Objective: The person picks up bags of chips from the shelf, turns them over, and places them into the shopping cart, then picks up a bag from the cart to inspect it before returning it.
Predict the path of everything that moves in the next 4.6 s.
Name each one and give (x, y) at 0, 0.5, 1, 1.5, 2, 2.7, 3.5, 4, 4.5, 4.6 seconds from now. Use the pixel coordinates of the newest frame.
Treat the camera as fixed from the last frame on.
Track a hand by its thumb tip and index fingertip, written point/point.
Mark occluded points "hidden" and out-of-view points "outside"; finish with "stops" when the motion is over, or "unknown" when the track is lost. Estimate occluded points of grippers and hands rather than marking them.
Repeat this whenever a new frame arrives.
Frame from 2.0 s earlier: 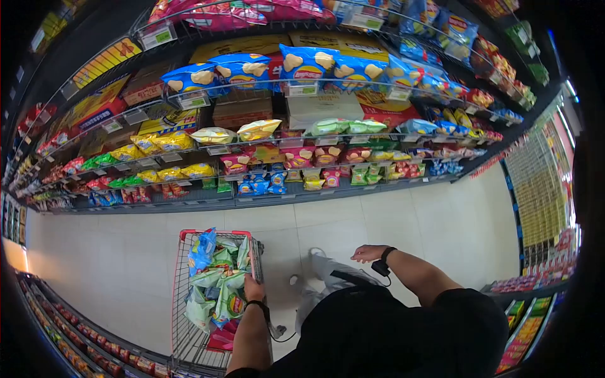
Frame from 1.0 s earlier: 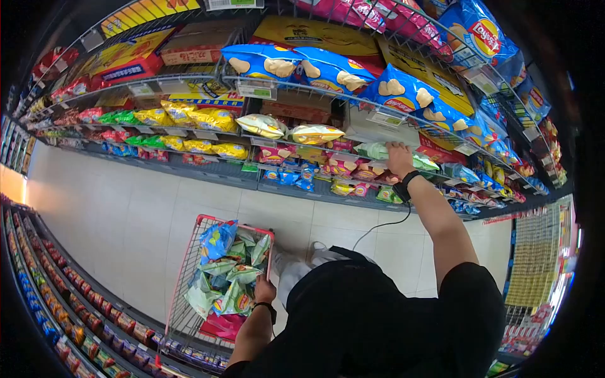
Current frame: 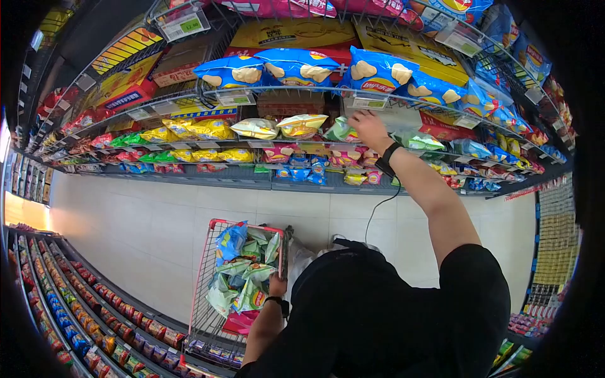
light green Lay's chip bag: (423, 143) (423, 143) (423, 143) (423, 143) (423, 143) (401, 134) (381, 136) (387, 137) stops
yellow and white chip bag: (302, 125) (302, 125) (289, 128) (294, 128) stops
green cucumber Lay's chip bag: (251, 296) (251, 296) (251, 296) (251, 296) (251, 296) (251, 296) (256, 295) (252, 289) (308, 239) (315, 232)
left hand: (284, 277)/(281, 273) (287, 276)/(281, 274) (286, 278)/(280, 275) (284, 276)/(280, 275) (283, 276)/(278, 276) (272, 281)/(270, 281) (255, 301)/(241, 298) (247, 289)/(238, 285) (285, 228)/(285, 235) (292, 221)/(295, 225)
right hand: (357, 128)/(352, 121) (334, 139)/(337, 124) (303, 131)/(305, 116) (309, 136)/(310, 131) (388, 134)/(391, 120) (412, 133)/(407, 126) (393, 146)/(389, 135) (368, 190)/(367, 181) (352, 243)/(329, 228) (356, 242)/(335, 227)

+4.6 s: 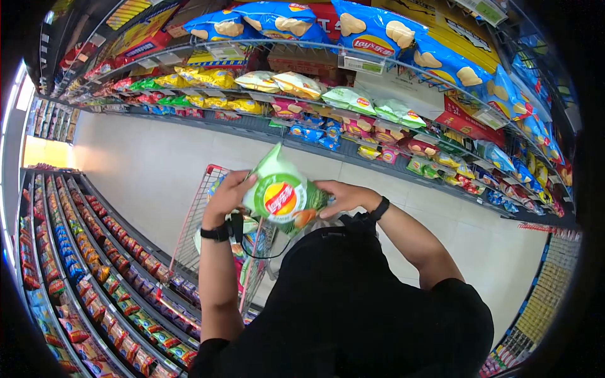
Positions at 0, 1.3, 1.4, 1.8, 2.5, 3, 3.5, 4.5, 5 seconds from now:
green cucumber Lay's chip bag: (281, 195) (378, 188) (382, 192) (385, 180) (359, 128) (363, 77) (363, 66) (357, 71) (357, 71)
green cucumber Lay's chip bag: hidden hidden hidden hidden hidden hidden (232, 227) (241, 222) (227, 214)
left hand: (255, 177)/(261, 183) (367, 208)/(374, 182) (373, 210)/(382, 186) (379, 197)/(382, 170) (315, 182)/(328, 178) (282, 206)/(286, 201) (241, 230)/(244, 228) (235, 221)/(235, 219) (216, 210)/(217, 213)
right hand: (320, 217)/(306, 195) (394, 194)/(416, 163) (398, 202)/(414, 175) (403, 194)/(414, 176) (384, 146)/(377, 137) (377, 73)/(373, 72) (371, 80)/(387, 67) (283, 186)/(285, 180) (289, 202)/(292, 194)

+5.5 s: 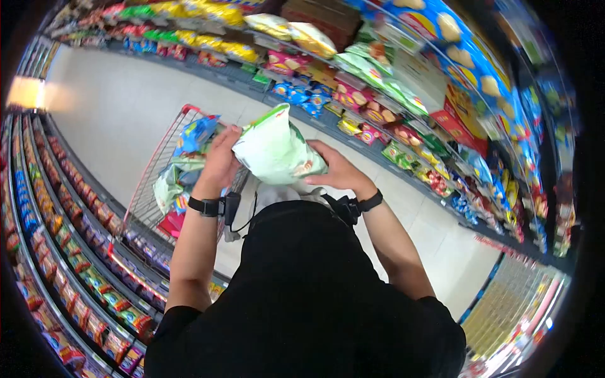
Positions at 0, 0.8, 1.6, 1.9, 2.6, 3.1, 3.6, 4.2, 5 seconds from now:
green cucumber Lay's chip bag: (277, 150) (395, 162) (299, 126) (256, 109) (279, 96) (351, 77) (399, 69) (402, 77) (400, 57)
left hand: (238, 129)/(243, 132) (399, 198)/(389, 161) (284, 149)/(294, 126) (249, 122)/(255, 111) (251, 98)/(264, 84) (320, 83)/(324, 82) (394, 72)/(393, 73) (251, 102)/(259, 101) (226, 137)/(230, 140)
right hand: (306, 181)/(301, 145) (382, 205)/(392, 183) (325, 156)/(321, 134) (278, 121)/(282, 105) (314, 102)/(308, 93) (411, 95)/(399, 85) (407, 82)/(415, 74) (430, 76)/(436, 68) (386, 70)/(394, 52)

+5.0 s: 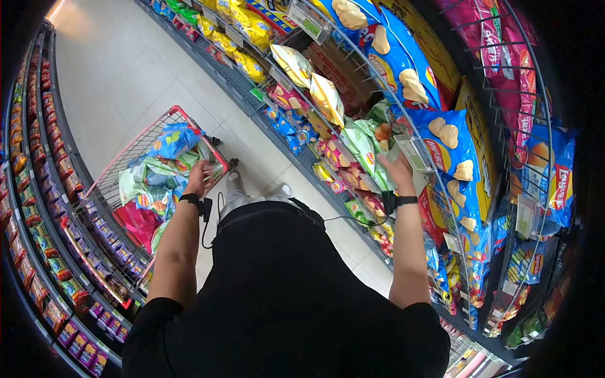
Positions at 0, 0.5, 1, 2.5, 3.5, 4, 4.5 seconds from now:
green cucumber Lay's chip bag: (402, 146) (391, 114) (400, 109) (370, 116) hidden hidden hidden
green cucumber Lay's chip bag: (133, 183) (133, 183) (133, 183) (164, 140) (283, 138) (249, 144) (271, 168)
left hand: (205, 159)/(208, 162) (184, 184)/(187, 185) (150, 197)/(157, 199) (105, 185)/(121, 155) (265, 176)/(256, 135) (220, 127)/(236, 122) (272, 179)/(256, 145)
right hand: (382, 156)/(398, 140) (387, 128)/(398, 113) (392, 127)/(395, 128) (267, 177)/(268, 129) (319, 160)/(310, 143) (292, 173)/(292, 159) (281, 175)/(293, 141)

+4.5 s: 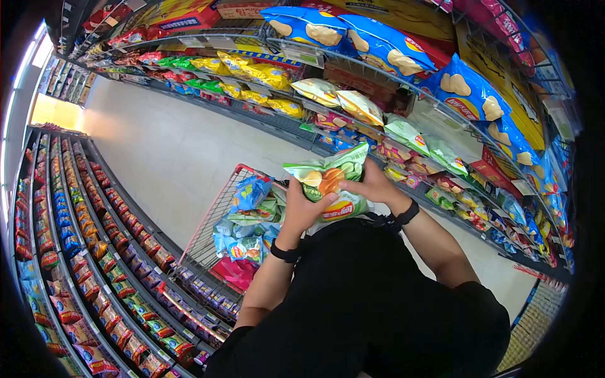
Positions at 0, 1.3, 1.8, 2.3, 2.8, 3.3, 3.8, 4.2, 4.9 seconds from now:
green cucumber Lay's chip bag: (331, 184) (326, 173) (351, 159) (384, 162) (362, 164) (390, 145) (432, 132) (435, 113) (438, 111)
left hand: (334, 193)/(312, 170) (299, 168)/(301, 157) (325, 165)/(332, 159) (351, 177)/(358, 177) (342, 168)/(343, 159) (366, 177)/(366, 166) (334, 180)/(338, 183) (327, 185)/(329, 189) (324, 189)/(327, 192)
right hand: (340, 186)/(339, 155) (372, 156)/(361, 160) (383, 182)/(377, 161) (413, 164)/(412, 150) (403, 171)/(389, 161) (400, 166)/(402, 154) (443, 143)/(445, 134) (457, 117)/(456, 110) (451, 123)/(454, 110)

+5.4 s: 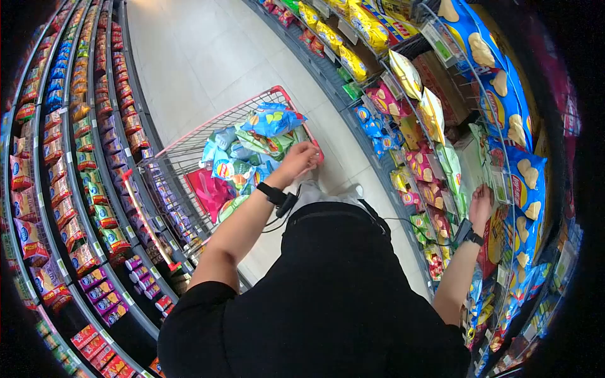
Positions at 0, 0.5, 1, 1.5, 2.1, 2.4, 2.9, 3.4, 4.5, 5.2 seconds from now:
green cucumber Lay's chip bag: (255, 143) (246, 134) (241, 131) (235, 150) (362, 271) (383, 277) (398, 280) (405, 269) (360, 268) (360, 269)
left hand: (317, 149)/(318, 153) (257, 143)/(252, 153) (249, 139)/(246, 148) (233, 150)/(235, 153) (328, 273)/(344, 252) (359, 283)/(366, 262) (374, 280)/(397, 282) (363, 288)/(388, 277) (355, 258)/(362, 236) (355, 259)/(361, 237)
right hand: (485, 185)/(484, 186) (415, 183)/(422, 192) (369, 183)/(378, 189) (349, 207)/(357, 209) (393, 278)/(386, 250) (389, 287)/(404, 261) (415, 284)/(408, 262) (416, 273)/(420, 253) (364, 278)/(380, 251) (368, 279)/(380, 254)

